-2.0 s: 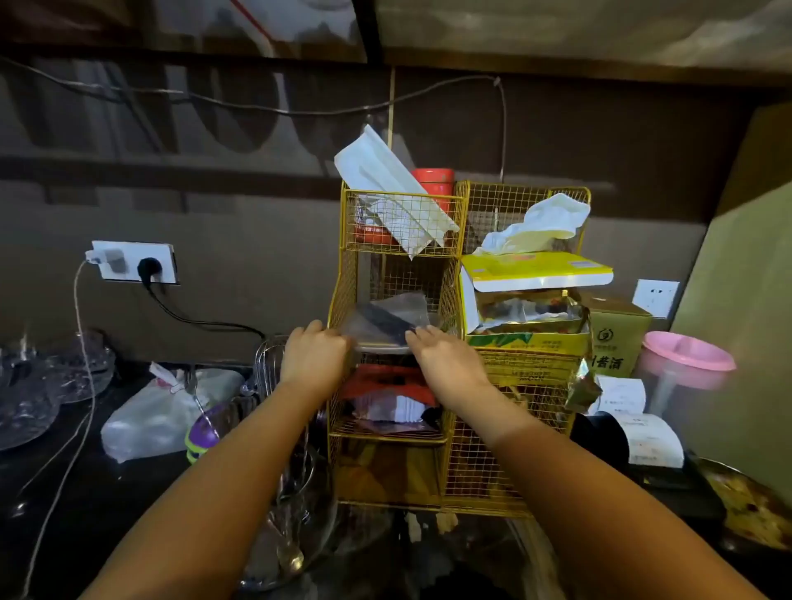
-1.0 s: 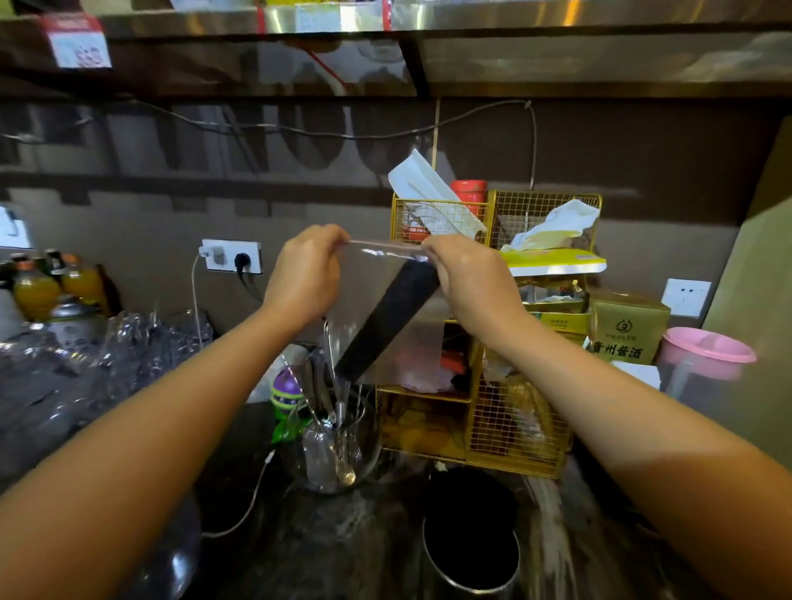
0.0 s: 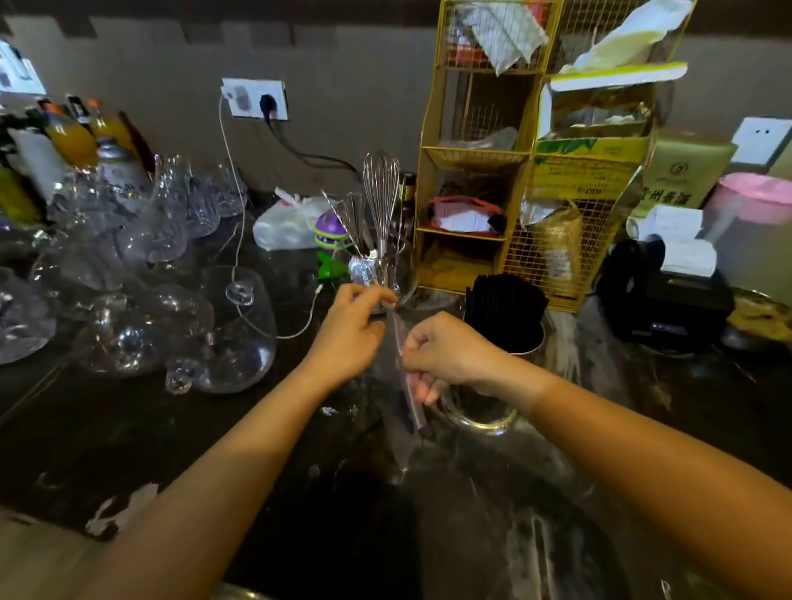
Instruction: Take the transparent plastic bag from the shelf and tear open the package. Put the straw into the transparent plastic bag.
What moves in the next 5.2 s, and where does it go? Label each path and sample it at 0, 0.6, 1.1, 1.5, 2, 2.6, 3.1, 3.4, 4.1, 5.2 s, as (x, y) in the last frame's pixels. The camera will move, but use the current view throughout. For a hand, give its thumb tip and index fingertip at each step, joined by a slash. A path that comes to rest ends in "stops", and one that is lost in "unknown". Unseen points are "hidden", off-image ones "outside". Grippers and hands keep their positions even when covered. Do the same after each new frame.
transparent plastic zip bag: (401, 386) (418, 424) (418, 413) (411, 397) (405, 389) (414, 379) (414, 373) (412, 376) (411, 354) (427, 330)
left hand: (380, 321)/(396, 301) (433, 356)/(432, 393) (428, 342)/(436, 376) (420, 344)/(423, 361) (434, 340)/(423, 355) (441, 339)/(427, 351) (434, 321)/(429, 337) (427, 333)/(422, 344) (374, 322)/(364, 315) (451, 290)/(436, 288)
right hand: (400, 365)/(406, 375) (389, 381)/(397, 393) (405, 355)/(403, 371) (403, 363)/(421, 361) (401, 357)/(417, 357) (417, 325)/(418, 347) (421, 322)/(429, 335) (421, 325)/(432, 339) (452, 354)/(470, 363) (473, 264)/(406, 301)

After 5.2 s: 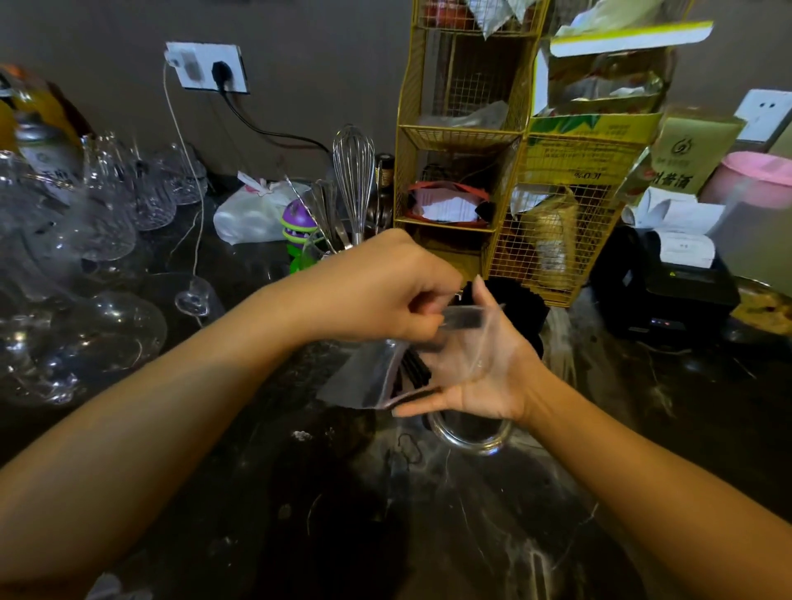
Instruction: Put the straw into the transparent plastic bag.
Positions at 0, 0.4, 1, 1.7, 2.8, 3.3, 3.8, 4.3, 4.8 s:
transparent plastic zip bag: (408, 361) (420, 351) (480, 222) (546, 195) (513, 106) (365, 201) (349, 391) (354, 391) (377, 393)
bunch of black straws: (415, 367) (391, 359) (487, 251) (557, 207) hidden hidden hidden hidden hidden
left hand: (437, 315)/(418, 317) (483, 354)/(482, 316) (459, 249)/(475, 228) (491, 257)/(522, 201) (433, 143)/(457, 139) (330, 259)/(333, 201) (319, 407)/(332, 389) (332, 414)/(333, 379) (382, 368)/(380, 348)
right hand: (462, 274)/(383, 320) (421, 287)/(412, 292) (471, 228)/(454, 212) (518, 256)/(517, 211) (535, 180)/(545, 144) (412, 257)/(404, 228) (393, 423)/(387, 413) (394, 438)/(378, 398) (394, 404)/(383, 378)

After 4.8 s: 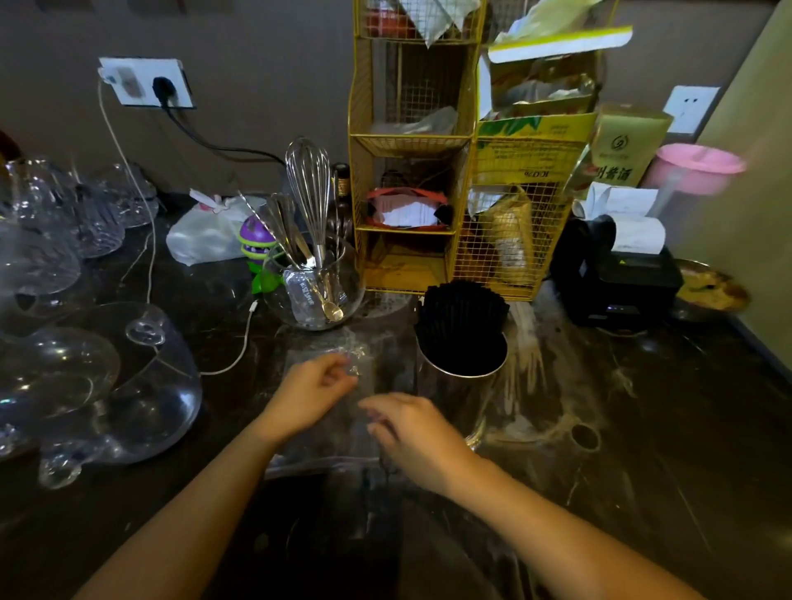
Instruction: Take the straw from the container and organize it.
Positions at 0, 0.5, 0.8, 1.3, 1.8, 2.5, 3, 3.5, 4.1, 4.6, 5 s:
pair of black straws: hidden hidden hidden (434, 329) (448, 283) (467, 247) (527, 210) (485, 298) hidden hidden hidden
left hand: (353, 380)/(350, 360) (427, 340)/(421, 319) (426, 338)/(423, 324) (437, 336)/(439, 329) (459, 262)/(450, 261) (409, 254)/(412, 251) (452, 310)/(444, 315) (458, 304)/(459, 291) (427, 331)/(424, 298) (431, 328)/(426, 314) (434, 319)/(428, 320)
right hand: (365, 416)/(353, 391) (438, 338)/(445, 317) (429, 341)/(436, 321) (432, 343)/(438, 315) (431, 311)/(438, 292) (513, 255)/(500, 237) (574, 136)/(587, 122) (476, 292)/(477, 293) (453, 335)/(451, 311) (455, 317)/(454, 299) (446, 325)/(444, 307)

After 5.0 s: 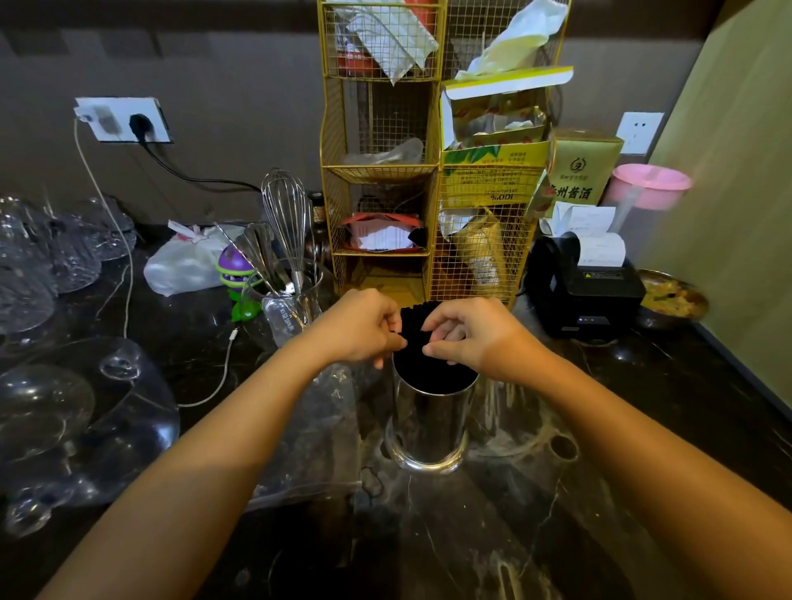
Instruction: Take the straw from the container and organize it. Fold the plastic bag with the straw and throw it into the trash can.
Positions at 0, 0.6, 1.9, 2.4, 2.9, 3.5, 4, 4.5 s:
transparent plastic zip bag: (314, 439) (314, 439) (314, 439) (314, 439) (314, 439) (314, 439) (314, 439) (273, 447)
pair of black straws: hidden (415, 259) (461, 291) (436, 324) hidden hidden hidden hidden
left hand: (407, 340)/(401, 342) (387, 204)/(379, 206) (464, 312)/(464, 304) (449, 339)/(426, 353) (442, 370)/(427, 379) (400, 344)/(397, 315) (299, 458)/(298, 430) (265, 500)/(296, 463)
right hand: (418, 345)/(415, 329) (427, 312)/(410, 275) (443, 286)/(454, 270) (422, 301)/(417, 298) (430, 340)/(420, 344) (414, 330)/(404, 284) (318, 471)/(302, 419) (356, 476)/(326, 450)

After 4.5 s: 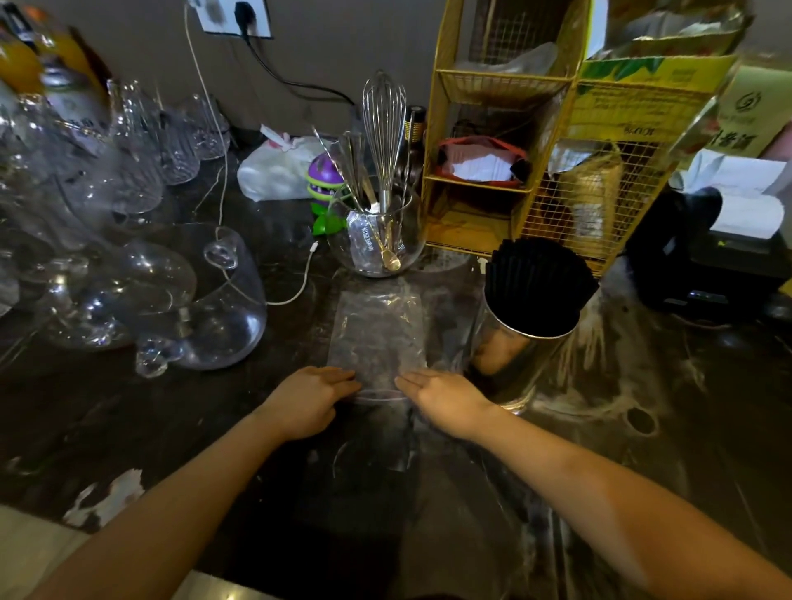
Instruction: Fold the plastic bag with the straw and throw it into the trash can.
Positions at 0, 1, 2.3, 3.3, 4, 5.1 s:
transparent plastic zip bag: (377, 344) (398, 380) (384, 379) (382, 353) (393, 396) outside
left hand: (334, 399)/(363, 374) (341, 369)/(349, 381) (354, 429)/(362, 382) (342, 355)/(339, 363) (348, 403)/(339, 408) outside
right hand: (419, 398)/(393, 369) (431, 377)/(429, 387) (407, 423)/(391, 377) (402, 347)/(407, 359) (409, 376)/(411, 370) outside

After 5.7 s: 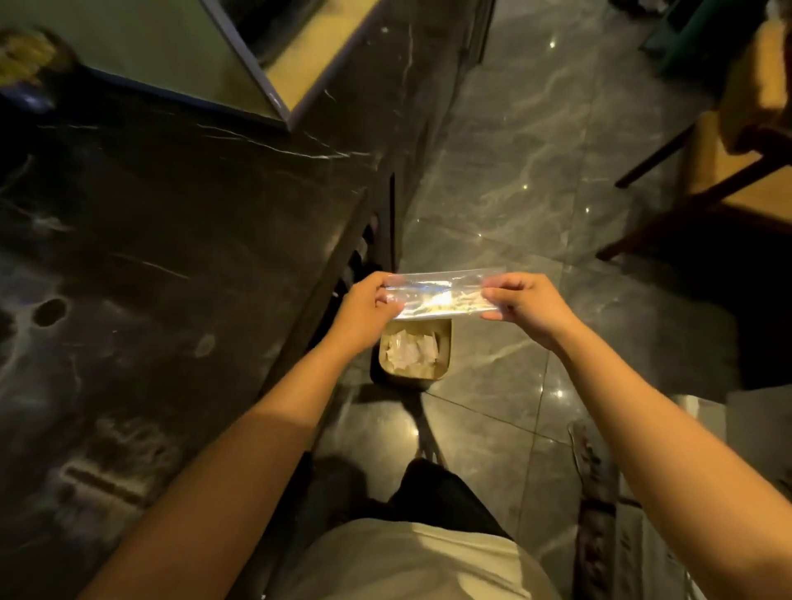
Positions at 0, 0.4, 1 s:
transparent plastic zip bag: (441, 294) (449, 323) (418, 351)
left hand: (400, 302)/(404, 283) (419, 330)/(417, 317) (403, 355)/(405, 342)
right hand: (483, 295)/(474, 286) (488, 325)/(476, 318) (439, 340)/(433, 340)

